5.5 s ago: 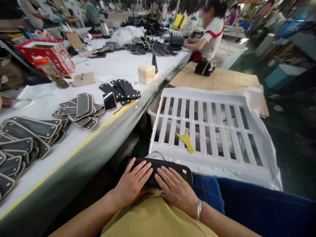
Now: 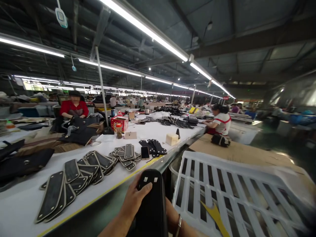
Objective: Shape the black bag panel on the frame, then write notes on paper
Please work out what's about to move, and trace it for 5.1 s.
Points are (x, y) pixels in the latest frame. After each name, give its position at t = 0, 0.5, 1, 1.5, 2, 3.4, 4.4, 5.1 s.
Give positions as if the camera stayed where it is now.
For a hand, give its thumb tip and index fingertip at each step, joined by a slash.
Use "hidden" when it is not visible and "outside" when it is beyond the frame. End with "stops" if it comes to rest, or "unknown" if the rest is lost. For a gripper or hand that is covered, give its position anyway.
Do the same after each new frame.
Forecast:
black leather bag panel: (151, 204) (155, 218) (156, 220) (155, 214) (154, 215) outside outside outside
left hand: (149, 183)/(148, 173) (155, 195)/(153, 181) (154, 194)/(146, 174) (152, 193)/(149, 176) (143, 192)/(139, 175) outside outside outside
right hand: (153, 189)/(149, 185) (166, 198)/(163, 203) (163, 197)/(160, 202) (165, 190)/(158, 197) (163, 189)/(156, 196) outside outside outside

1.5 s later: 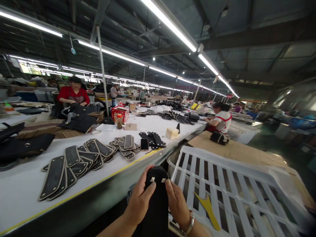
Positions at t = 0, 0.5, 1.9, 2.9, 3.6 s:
black leather bag panel: (155, 201) (154, 201) (157, 224) stops
left hand: (153, 181)/(151, 166) (145, 180)/(141, 164) outside/(147, 234) outside outside
right hand: (167, 180)/(159, 186) (164, 178)/(157, 185) (160, 229)/outside outside outside

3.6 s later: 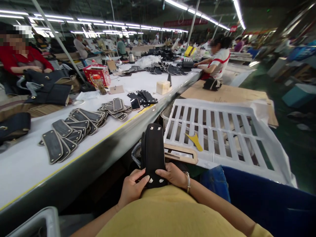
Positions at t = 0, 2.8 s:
slotted wooden frame: (179, 153) (163, 152)
left hand: (148, 176)/(149, 170) (136, 177)/(137, 176)
right hand: (155, 171)/(153, 173) (177, 160)/(174, 142)

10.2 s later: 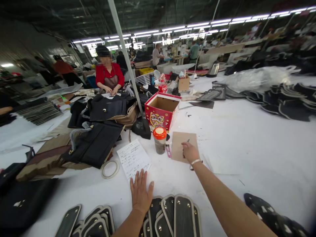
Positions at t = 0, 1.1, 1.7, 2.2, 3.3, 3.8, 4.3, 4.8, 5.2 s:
black pen: (186, 148) (145, 168) (130, 171) (128, 174) hidden (131, 177) (133, 172) (127, 176) (130, 175)
left hand: (149, 183)/(146, 172) (115, 183)/(122, 176) (115, 184)/(122, 172) (116, 183)/(121, 170) unknown
right hand: (185, 146)/(181, 144) (142, 159)/(140, 163) (125, 166)/(127, 163) (123, 168)/(124, 165) unknown

